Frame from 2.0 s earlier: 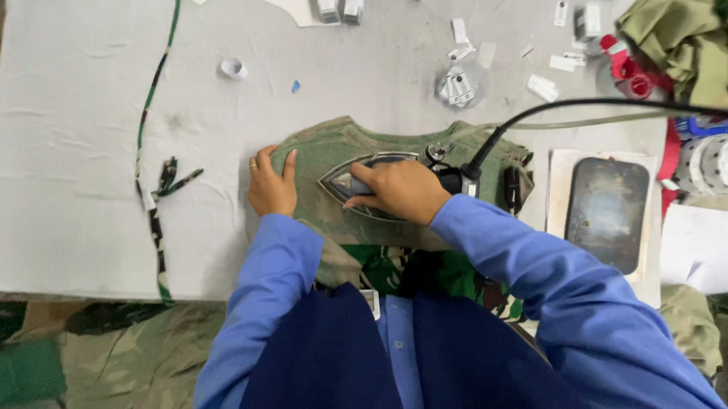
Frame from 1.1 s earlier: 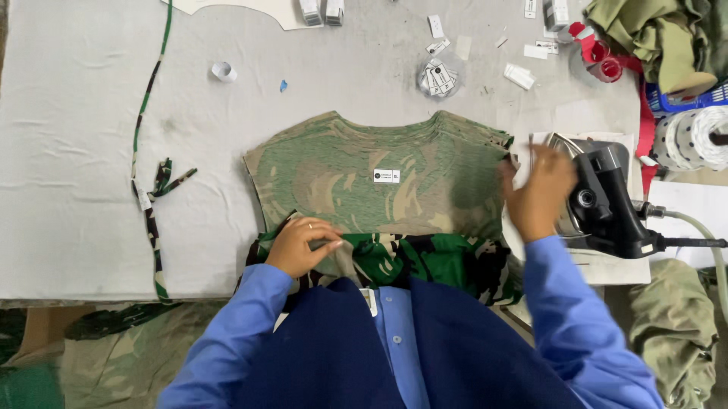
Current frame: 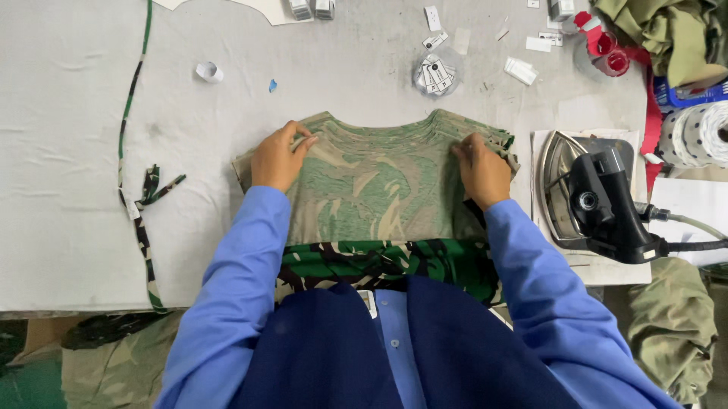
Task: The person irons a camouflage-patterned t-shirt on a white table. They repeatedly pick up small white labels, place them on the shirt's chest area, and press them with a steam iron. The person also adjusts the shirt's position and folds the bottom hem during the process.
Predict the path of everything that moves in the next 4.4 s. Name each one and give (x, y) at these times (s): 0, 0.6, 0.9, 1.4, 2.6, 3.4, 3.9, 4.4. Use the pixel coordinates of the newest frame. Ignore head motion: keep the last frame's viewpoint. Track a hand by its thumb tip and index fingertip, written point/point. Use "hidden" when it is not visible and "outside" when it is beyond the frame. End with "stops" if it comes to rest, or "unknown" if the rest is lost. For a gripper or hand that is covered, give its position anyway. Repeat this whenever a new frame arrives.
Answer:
black steam iron: (593, 201) (593, 201) (593, 201) (593, 201) (593, 201) (580, 182) (391, 176) (600, 194)
small white label: hidden hidden hidden (436, 64) (380, 177) stops
left hand: (314, 142)/(306, 140) (390, 228)/(395, 201) (380, 203)/(383, 167) (349, 172)/(331, 137) (366, 183)/(319, 139) (284, 143)/(273, 135) (267, 140)/(270, 137) (328, 221)/(319, 203)
right hand: (457, 150)/(466, 148) (385, 253)/(390, 209) (424, 168)/(437, 124) (443, 64)/(443, 64) (388, 182)/(417, 166) (566, 146)/(585, 131) (340, 184)/(341, 151) (594, 153)/(618, 142)

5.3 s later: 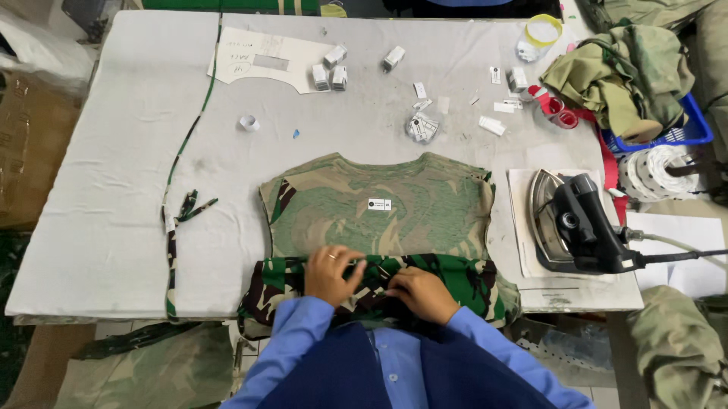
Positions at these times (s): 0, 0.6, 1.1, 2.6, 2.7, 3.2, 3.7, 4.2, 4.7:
camouflage shirt panel: (375, 278) (381, 252) (385, 220) (377, 222) stops
small white label: hidden hidden hidden hidden (423, 116) (384, 212) (381, 206) stops
left hand: (365, 264)/(360, 255) (333, 245)/(333, 236) (319, 182)/(312, 184) (352, 205)/(342, 176) (351, 210)/(343, 181) (345, 194)/(316, 172) (369, 211)/(328, 172) (373, 210)/(330, 175) (306, 178)/(293, 167)
right hand: (387, 292)/(393, 289) (430, 250)/(434, 248) (449, 182)/(460, 182) (418, 121)/(422, 121) (425, 114)/(426, 114) (387, 209)/(407, 200) (386, 206)/(407, 198) (384, 206)/(409, 200) (564, 179)/(578, 179)

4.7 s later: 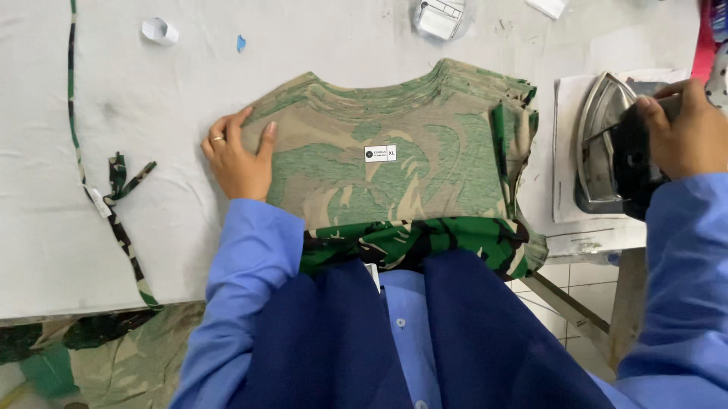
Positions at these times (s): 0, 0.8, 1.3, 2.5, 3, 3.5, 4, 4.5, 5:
black steam iron: (639, 148) (541, 142) (637, 156) stops
camouflage shirt panel: (392, 241) (392, 241) (392, 241) (388, 181) (376, 175) stops
small white label: hidden hidden hidden hidden hidden hidden (443, 8) (447, 4) (445, 116)
left hand: (271, 126)/(249, 111) (259, 120)/(254, 112) (313, 164)/(290, 131) (265, 137)/(264, 132) (389, 227)/(394, 186) (346, 154)/(327, 117) (344, 154)/(325, 115) (344, 153)/(325, 114) (319, 150)/(291, 114)
right hand: (643, 98)/(664, 97) (499, 112)/(516, 98) (535, 165)/(552, 130) (512, 98)/(512, 96) (398, 197)/(389, 155) (435, 21)/(446, 16) (457, 20)/(461, 19) (469, 18)/(463, 14) (432, 164)/(454, 117)

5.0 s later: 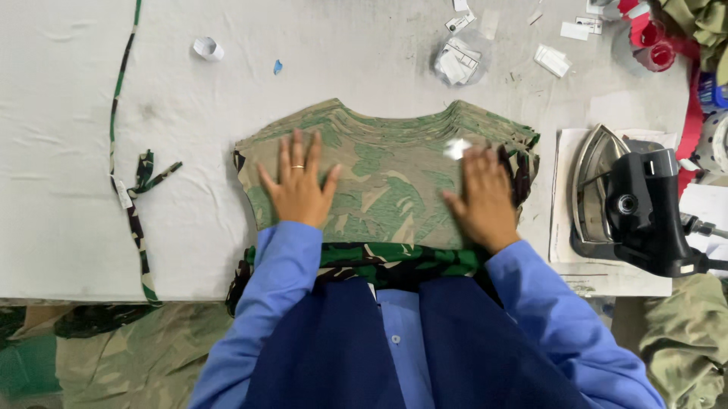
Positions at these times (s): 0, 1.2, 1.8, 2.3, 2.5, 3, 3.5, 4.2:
black steam iron: (632, 203) (632, 203) (632, 203) (632, 203) (633, 203) (412, 177) (592, 197) (628, 209)
camouflage shirt panel: hidden (392, 260) (392, 260) (392, 260) (392, 260) (392, 260) (392, 260) (391, 278)
small white label: (457, 149) (390, 173) stops
left hand: (338, 167)/(317, 131) (374, 178)/(333, 129) (376, 182)/(335, 130) (348, 161)/(314, 129) (295, 147)/(272, 125) (286, 138)/(277, 128) (287, 139)/(276, 130) (390, 258)/(392, 248)
right hand: (441, 191)/(466, 150) (405, 176)/(423, 162) (405, 178)/(427, 168) (520, 149)/(553, 133) (632, 168)/(674, 157) (362, 196)/(366, 164) (576, 150)/(602, 139) (408, 283)/(406, 278)

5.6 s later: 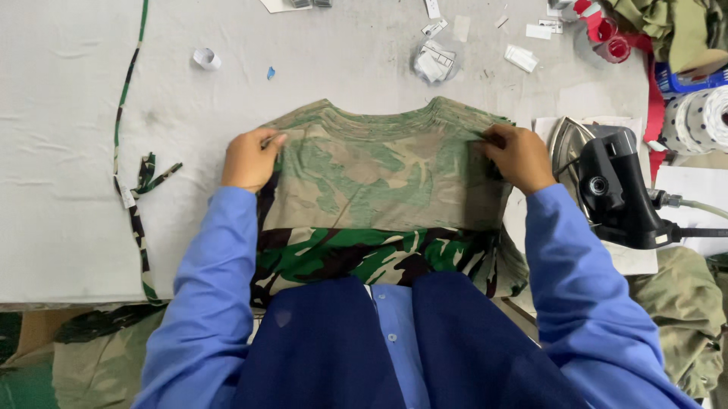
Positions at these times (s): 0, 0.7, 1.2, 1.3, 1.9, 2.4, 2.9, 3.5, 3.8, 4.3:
camouflage shirt panel: (383, 185) (384, 283) (390, 218) (386, 192) (380, 180) (375, 171) stops
small white label: hidden hidden hidden hidden hidden hidden (445, 51) (364, 160) (383, 179) (384, 162)
left hand: (284, 137)/(279, 136) (289, 296)/(290, 291) (253, 214)/(252, 209) (264, 157)/(256, 151) (288, 124)/(281, 124) (368, 194)/(366, 158) (321, 150)/(299, 118) (369, 166)/(364, 165) (388, 183)/(385, 178) (360, 163)/(319, 128)
right hand: (485, 146)/(485, 137) (486, 283)/(485, 268) (521, 209)/(520, 201) (507, 154)/(509, 147) (481, 134)/(488, 135) (420, 142)/(433, 104) (431, 53)/(441, 52) (468, 116)/(485, 91) (391, 175)/(393, 143) (396, 164)/(418, 151)

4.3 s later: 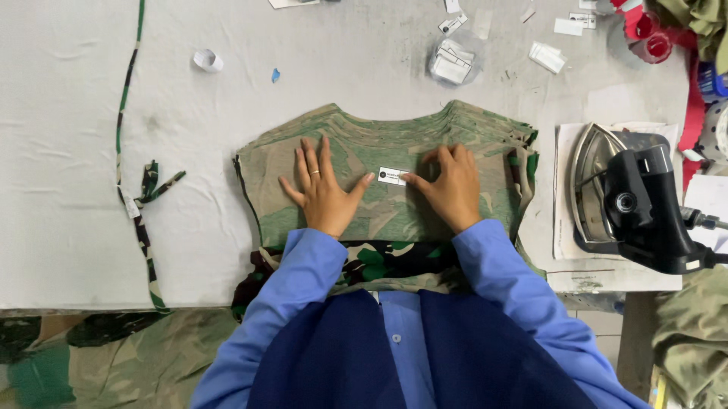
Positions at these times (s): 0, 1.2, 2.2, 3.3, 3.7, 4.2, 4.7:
black steam iron: (631, 201) (631, 201) (430, 174) (628, 201) stops
camouflage shirt panel: (392, 265) (392, 265) (392, 265) (348, 223) (389, 180) (386, 177) (387, 174)
left hand: (369, 178)/(325, 141) (357, 169)/(302, 129) (274, 143)/(269, 136) (240, 177)/(240, 182) (298, 160)/(278, 152) (307, 161)/(294, 151) (307, 142)/(306, 140)
right hand: (407, 179)/(430, 165) (480, 159)/(502, 145) (388, 184)/(393, 153) (445, 224)/(438, 212) (474, 163)/(483, 158) (455, 169)/(469, 157) (477, 135)/(478, 134)

